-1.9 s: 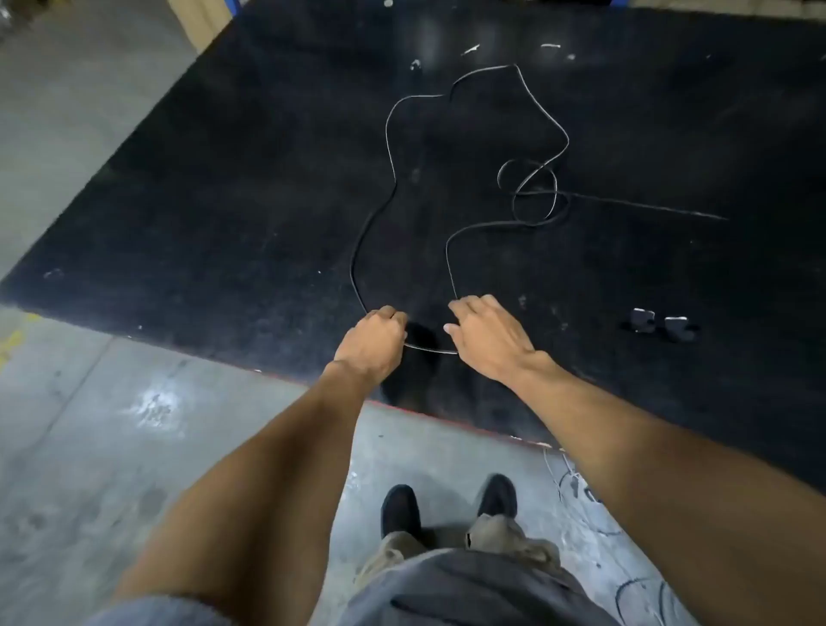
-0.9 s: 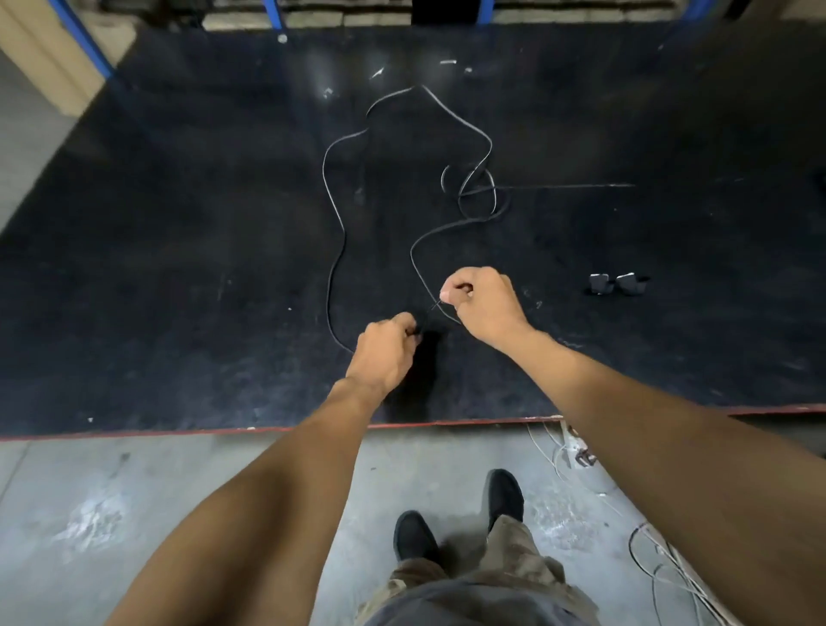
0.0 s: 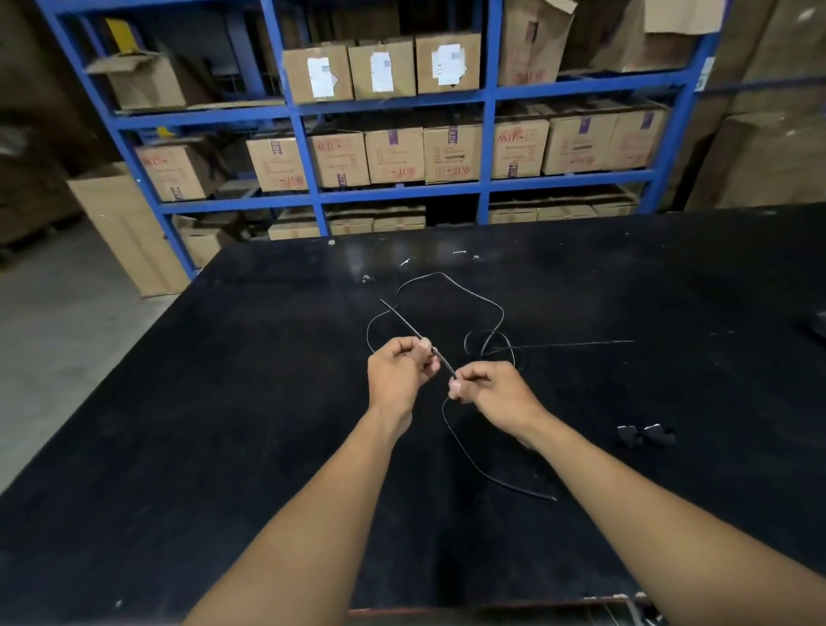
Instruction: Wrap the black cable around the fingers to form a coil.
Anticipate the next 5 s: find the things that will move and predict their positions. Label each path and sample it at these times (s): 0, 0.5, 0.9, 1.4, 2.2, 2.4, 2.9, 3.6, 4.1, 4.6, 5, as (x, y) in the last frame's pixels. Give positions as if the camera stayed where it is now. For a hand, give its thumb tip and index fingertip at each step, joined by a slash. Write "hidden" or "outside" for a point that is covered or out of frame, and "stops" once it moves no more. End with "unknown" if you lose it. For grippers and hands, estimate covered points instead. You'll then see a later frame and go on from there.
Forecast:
black cable: (478, 297) (502, 285) (523, 274) (526, 270) (510, 269) (510, 270) (505, 268) (399, 289) (383, 332) (393, 392) (404, 364)
left hand: (425, 344)/(429, 350) (405, 305)/(411, 303) (400, 311)/(422, 308) (382, 298)/(421, 306) (356, 300)/(400, 288) (365, 298)/(401, 285) (412, 314)/(456, 314) (356, 326)/(396, 328) (283, 293)/(319, 287) (289, 296)/(330, 290) (335, 282)/(383, 276)
right hand: (453, 385)/(452, 391) (467, 366)/(468, 377) (485, 374)/(492, 385) (479, 372)/(485, 382) (456, 379)/(463, 392) (452, 389)/(456, 400) (458, 346)/(456, 348) (412, 269)/(417, 267) (408, 339)/(414, 359) (411, 419)/(408, 440) (418, 404)/(421, 420)

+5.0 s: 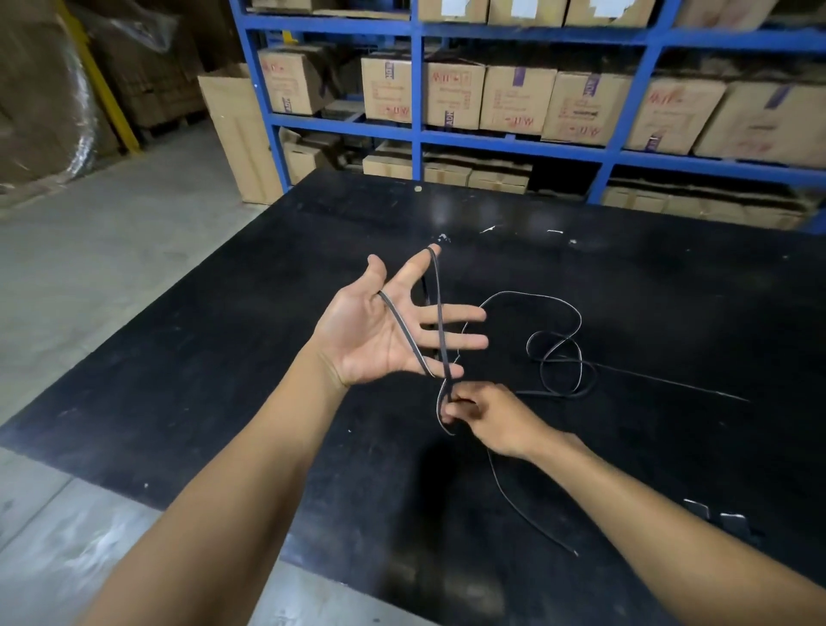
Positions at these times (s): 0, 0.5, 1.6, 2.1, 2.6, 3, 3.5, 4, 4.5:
black cable: (445, 361) (493, 347) (445, 292) (451, 301) (463, 309) (479, 338) (496, 358) (469, 333) (448, 294)
left hand: (389, 252)/(448, 255) (458, 285)/(525, 297) (371, 242)/(416, 249) (370, 219)/(414, 221) (414, 220)/(469, 226) (448, 251)/(512, 268) (466, 279)/(528, 302) (417, 267)/(466, 280) (387, 233)/(437, 238)
right hand: (451, 405)/(450, 424) (503, 276)/(501, 280) (484, 282)/(486, 286) (478, 370)/(470, 398) (498, 377)/(486, 388) (521, 278)/(508, 283) (519, 225)/(512, 233) (498, 239)/(498, 237) (484, 294)/(482, 312)

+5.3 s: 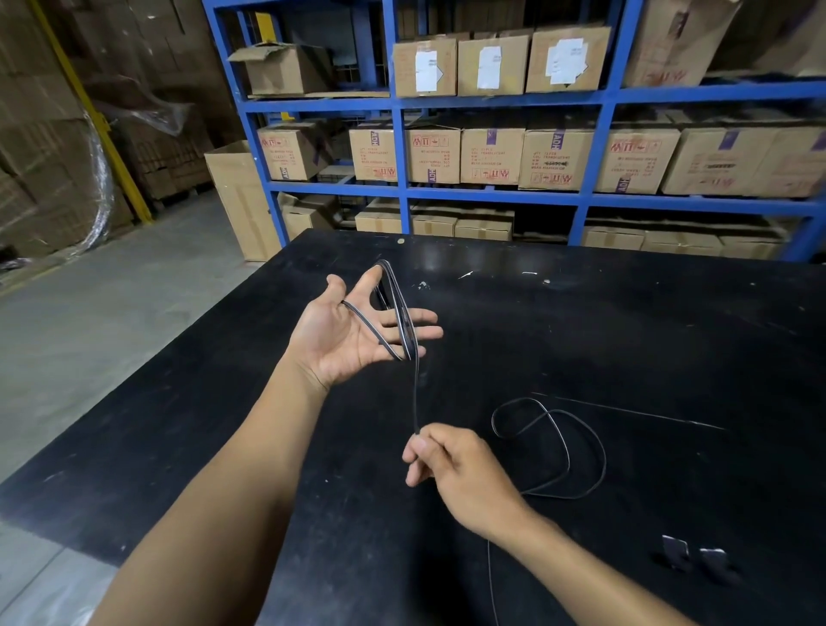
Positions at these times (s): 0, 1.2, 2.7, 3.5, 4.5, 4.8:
black cable: (405, 329) (430, 393) (387, 323) (398, 366) (402, 374) (388, 337)
left hand: (340, 272)/(387, 268) (389, 323)/(434, 334) (327, 262)/(381, 265) (348, 291)/(420, 303) (357, 310)/(406, 328) (335, 278)/(386, 295)
right hand: (417, 437)/(410, 467) (431, 299)/(439, 300) (424, 394)/(420, 405) (401, 307)/(413, 299) (398, 299)/(406, 308) (398, 306)/(399, 323)

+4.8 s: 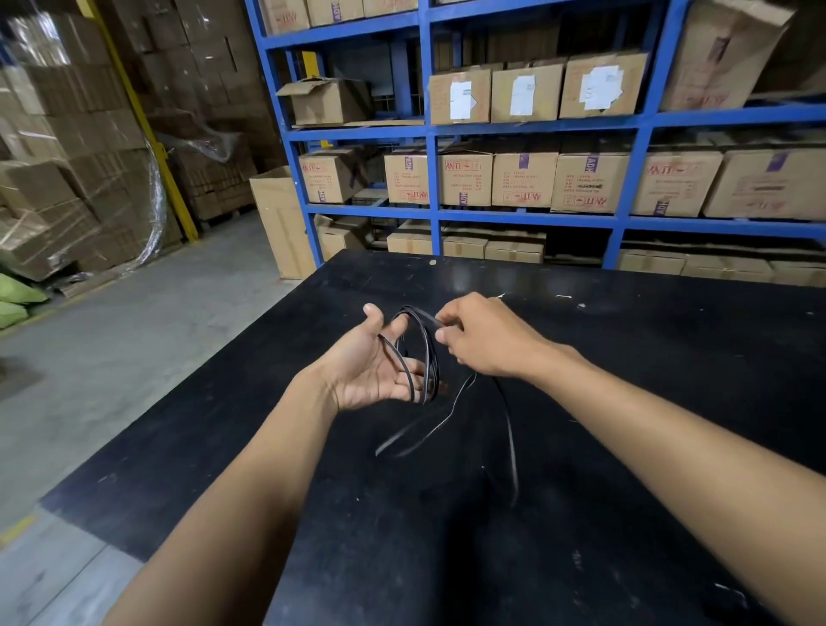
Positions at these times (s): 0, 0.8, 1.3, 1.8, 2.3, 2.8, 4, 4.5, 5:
black cable: (427, 359) (408, 300) (424, 299) (457, 398) (434, 403) (406, 333) (415, 296) (405, 288) (394, 281)
left hand: (378, 300)/(424, 317) (341, 263)/(377, 266) (357, 249)/(409, 251) (418, 323)/(481, 340) (394, 342)/(435, 358) (348, 290)/(392, 296) (345, 261)/(393, 255) (335, 259)/(383, 252) (323, 251)/(382, 240)
right hand: (439, 329)/(440, 346) (427, 396)/(427, 420) (444, 407)/(441, 423) (471, 326)/(463, 332) (478, 302)/(477, 307) (451, 370)/(467, 375) (438, 440)/(433, 434) (426, 451)/(443, 438) (451, 495)/(460, 488)

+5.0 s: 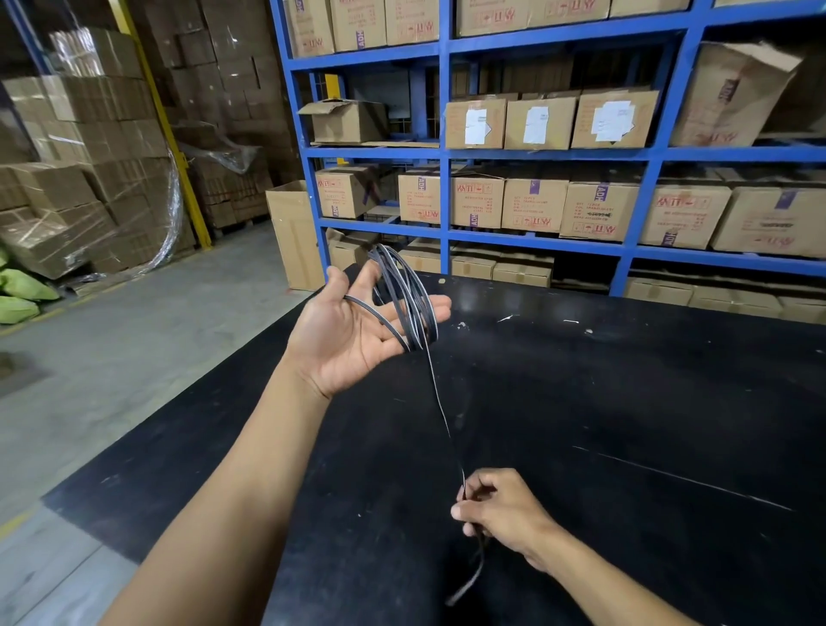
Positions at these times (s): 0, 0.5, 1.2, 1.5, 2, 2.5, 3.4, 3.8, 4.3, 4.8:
black cable: (410, 299) (471, 392) (464, 471) (438, 414) (419, 356) (433, 348) (465, 408) (483, 449) (467, 447) (444, 376)
left hand: (346, 267)/(402, 259) (419, 318)/(495, 327) (434, 397)/(481, 415) (389, 361)/(434, 370) (364, 319)/(407, 319) (375, 307)/(420, 306) (426, 339)/(489, 352) (456, 366)/(518, 388) (440, 376)/(480, 399) (393, 327)/(433, 337)
right hand: (456, 516)/(465, 509) (493, 427)/(493, 432) (484, 344)/(484, 346) (456, 345)/(471, 352) (450, 392)/(447, 418) (438, 456)/(425, 477) (493, 372)/(481, 370) (495, 330)/(486, 329) (502, 312)/(504, 311) (495, 382)/(496, 398)

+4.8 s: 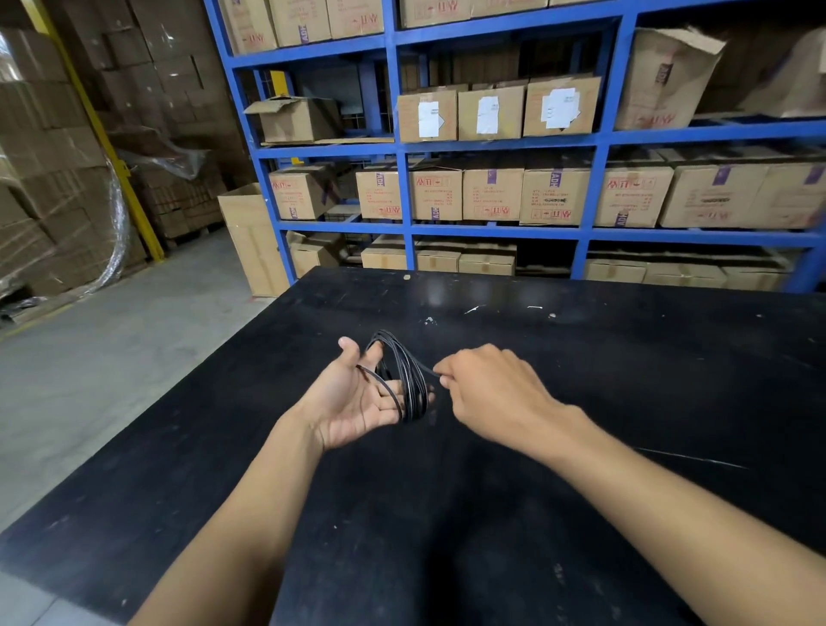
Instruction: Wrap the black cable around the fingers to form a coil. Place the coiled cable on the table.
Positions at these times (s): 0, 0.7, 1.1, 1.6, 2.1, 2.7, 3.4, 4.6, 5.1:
black cable: (405, 377) (405, 365) (415, 365) (437, 406) (463, 448) (451, 465) (455, 450) (601, 524) (646, 543)
left hand: (350, 331)/(393, 337) (350, 327)/(402, 325) (356, 325)/(390, 362) (382, 328)/(417, 388) (428, 338)/(447, 414) (426, 344)/(468, 435) (456, 384)/(463, 401) (590, 456)/(591, 489) (611, 482)/(622, 504)
right hand: (456, 379)/(458, 395) (430, 421)/(426, 429) (436, 426)/(431, 429) (481, 428)/(473, 429) (488, 391)/(465, 365) (461, 418)/(451, 426) (482, 424)/(476, 443) (637, 476)/(630, 516) (753, 587)/(729, 581)

